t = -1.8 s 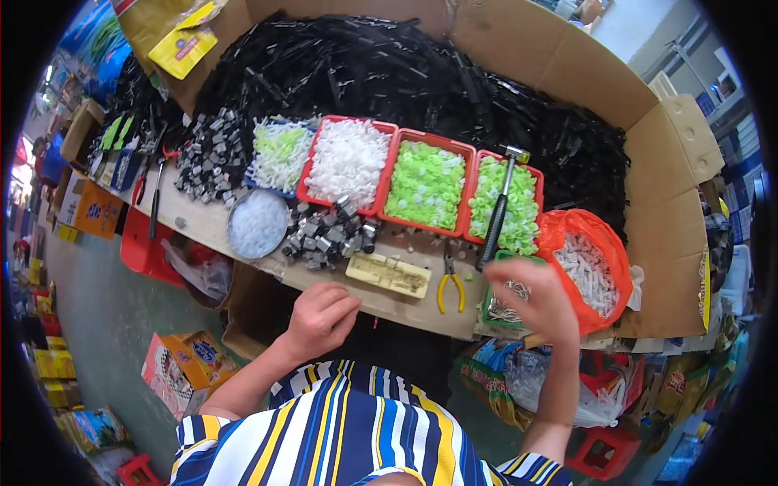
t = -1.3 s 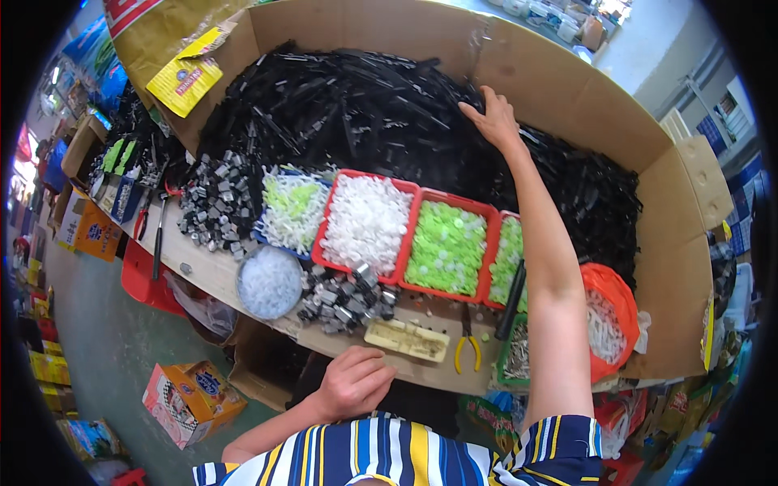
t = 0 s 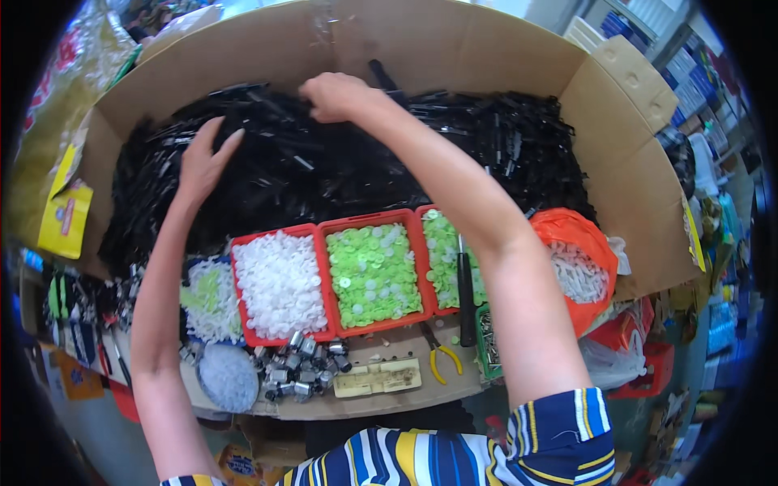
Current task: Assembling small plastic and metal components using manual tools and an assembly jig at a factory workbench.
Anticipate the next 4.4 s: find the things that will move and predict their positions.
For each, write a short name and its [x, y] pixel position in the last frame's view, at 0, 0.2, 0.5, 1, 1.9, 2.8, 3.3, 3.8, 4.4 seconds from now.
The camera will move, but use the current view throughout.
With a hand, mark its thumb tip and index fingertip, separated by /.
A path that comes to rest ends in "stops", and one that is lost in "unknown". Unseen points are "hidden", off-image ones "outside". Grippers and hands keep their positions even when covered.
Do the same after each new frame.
long black plastic housing: [382, 78] [370, 80] [375, 100] [400, 190] [377, 396] [362, 372] [375, 373] stops
small silver and black motor: hidden hidden hidden hidden hidden hidden [318, 343] [337, 370] [323, 353]
left hand: [234, 135]/[219, 120] [255, 134]/[241, 118] [262, 148]/[249, 121] [290, 272]/[271, 208] [353, 398]/[362, 411] [356, 388]/[355, 380] [321, 372]/[313, 355] [339, 373]/[324, 352] [334, 358]/[321, 349]
right hand: [311, 114]/[315, 106] [320, 109]/[322, 105] [343, 51]/[353, 58] [511, 54]/[439, 90] [404, 394]/[395, 393] [387, 374]/[388, 367] [323, 350]/[324, 332] [355, 365]/[340, 351] [327, 360]/[326, 341]

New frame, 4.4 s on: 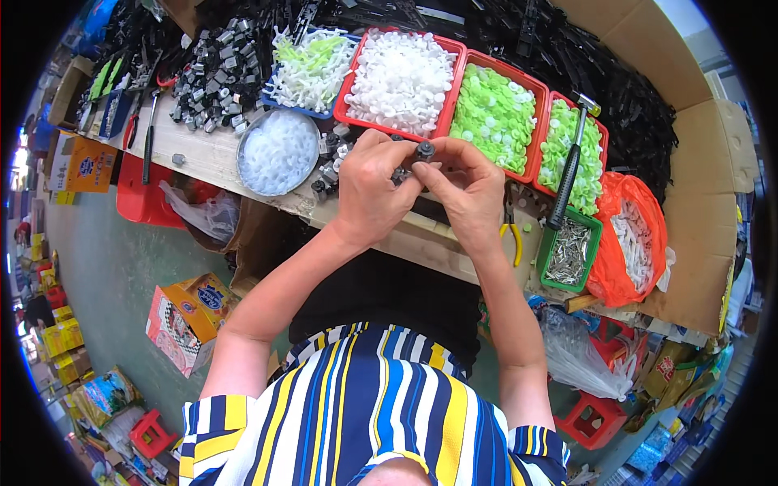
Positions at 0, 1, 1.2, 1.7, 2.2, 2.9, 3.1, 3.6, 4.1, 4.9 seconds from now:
small silver and black motor: [424, 152] hidden hidden [418, 203] stops
white plastic gear: hidden hidden hidden hidden hidden [448, 200] [466, 234] [456, 239] [451, 238] [439, 217]
thin metal axle pin: hidden hidden hidden hidden hidden [553, 236] [476, 238] [461, 243] [452, 245] [437, 221]
left hand: [424, 170]/[417, 153] [395, 229]/[409, 205] [396, 225]/[411, 202] [409, 190]/[424, 162] [423, 126]/[422, 118] [442, 205]/[439, 196] [456, 235]/[456, 225] [447, 241]/[448, 233] [440, 244]/[439, 238] [421, 238]/[429, 211]
right hand: [419, 165]/[427, 147] [420, 215]/[425, 205] [423, 215]/[425, 197] [564, 263]/[569, 258] [564, 254]/[567, 251] [550, 241]/[555, 231] [486, 242]/[488, 232] [471, 248]/[473, 240] [450, 256]/[458, 240] [447, 221]/[453, 213]

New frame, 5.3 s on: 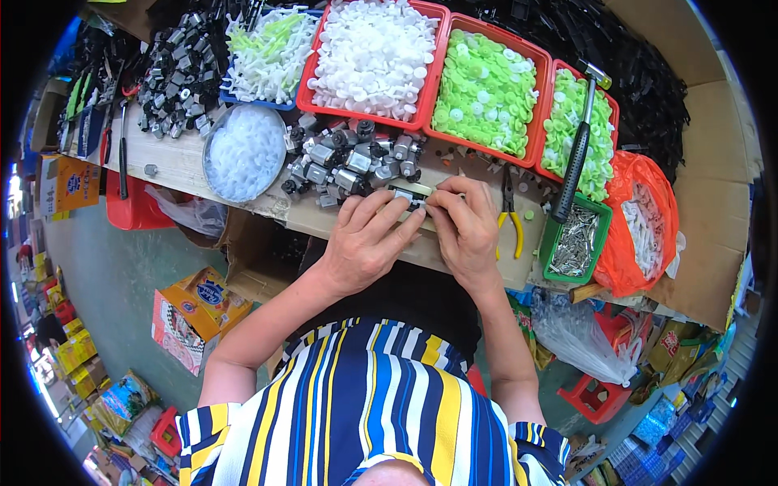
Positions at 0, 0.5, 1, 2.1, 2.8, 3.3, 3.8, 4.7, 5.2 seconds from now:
green plastic gear: hidden hidden hidden [485, 188] [479, 201] [456, 222] [442, 226] [432, 209] hidden
thin metal axle pin: hidden hidden hidden [493, 200] [481, 207] [460, 224] [443, 230] hidden hidden
left hand: [405, 236]/[418, 212] [416, 237]/[422, 209] [440, 196]/[448, 181] [470, 191]/[465, 189] [462, 206]/[460, 202] [440, 228]/[440, 222] [435, 234]/[437, 232] [410, 237]/[418, 217] [406, 238]/[412, 215]
right hand: [431, 209]/[436, 201] [434, 205]/[438, 196] [567, 256]/[572, 250] [494, 211]/[508, 212] [481, 214]/[494, 212] [462, 227]/[470, 223] [446, 235]/[455, 224] [438, 215]/[441, 208] [438, 214]/[440, 207]

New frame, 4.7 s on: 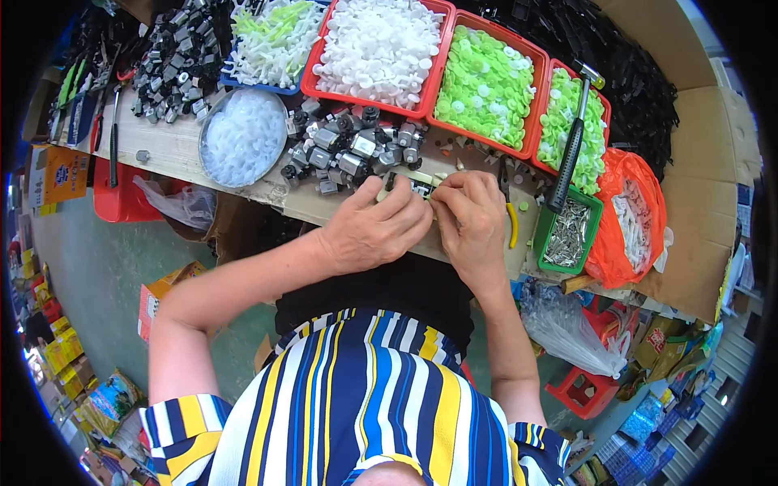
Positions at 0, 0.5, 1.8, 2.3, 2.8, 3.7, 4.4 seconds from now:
green plastic gear: hidden hidden hidden hidden [504, 188] [481, 207] [442, 211]
thin metal axle pin: hidden hidden hidden hidden [508, 195] [482, 215] [443, 217]
left hand: [407, 225]/[416, 205] [403, 227]/[409, 203] [521, 144]/[519, 130] [550, 130]/[543, 123] [495, 194]/[495, 183] [471, 224]/[473, 206] [439, 229]/[440, 198]
right hand: [436, 204]/[439, 197] [435, 203]/[438, 196] [560, 228]/[565, 221] [581, 231]/[585, 229] [507, 205]/[521, 193] [491, 213]/[493, 202] [450, 220]/[459, 215]

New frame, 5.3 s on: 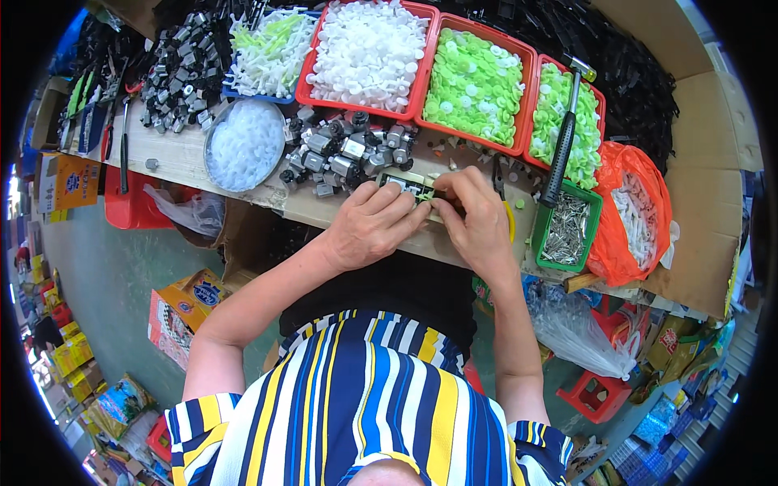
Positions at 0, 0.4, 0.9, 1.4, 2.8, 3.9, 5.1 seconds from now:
green plastic linkage rod: hidden hidden hidden hidden hidden [226, 88] [416, 190]
white plastic sleeve: hidden hidden hidden hidden hidden [658, 208] [464, 201]
left hand: [412, 224]/[424, 204] [413, 225]/[424, 205] [401, 225]/[424, 203] [390, 226]/[420, 203] [280, 46]/[270, 41] [223, 108]/[225, 102] [392, 191]/[393, 179]
right hand: [437, 204]/[442, 197] [441, 204]/[444, 199] [439, 202]/[441, 195] [441, 216]/[431, 196] [639, 212]/[644, 201] [662, 211]/[676, 196] [467, 211]/[471, 189]

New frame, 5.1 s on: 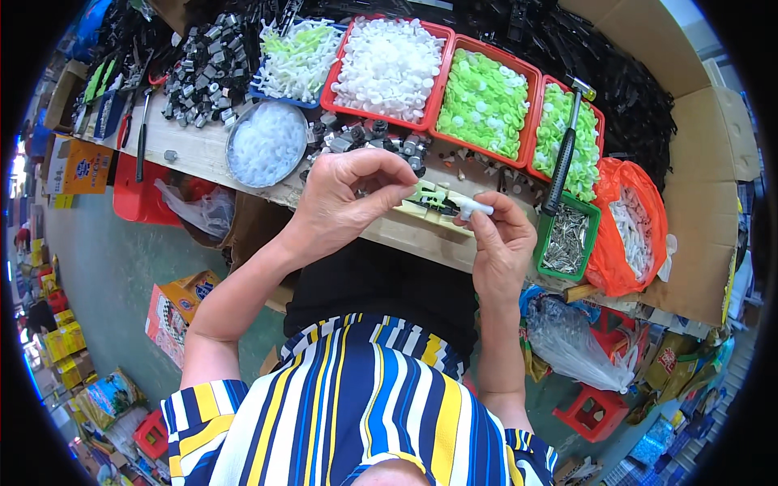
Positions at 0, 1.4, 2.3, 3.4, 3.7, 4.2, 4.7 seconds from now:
green plastic linkage rod: [428, 193] [435, 201] [451, 233] [446, 204] stops
white plastic sleeve: [470, 207] [483, 243] [474, 243] [484, 224] [478, 222] [471, 218] [469, 217]
left hand: [406, 193]/[408, 182] [419, 211]/[423, 203] [444, 223]/[444, 218] [428, 211]/[438, 191] [429, 212]/[439, 195] [432, 215]/[439, 199] [421, 208]/[428, 198]
right hand: [473, 215]/[478, 196] [483, 252]/[494, 245] [478, 251]/[494, 247] [479, 236]/[489, 217] [471, 234]/[479, 215] [466, 232]/[473, 212] [468, 227]/[476, 214]

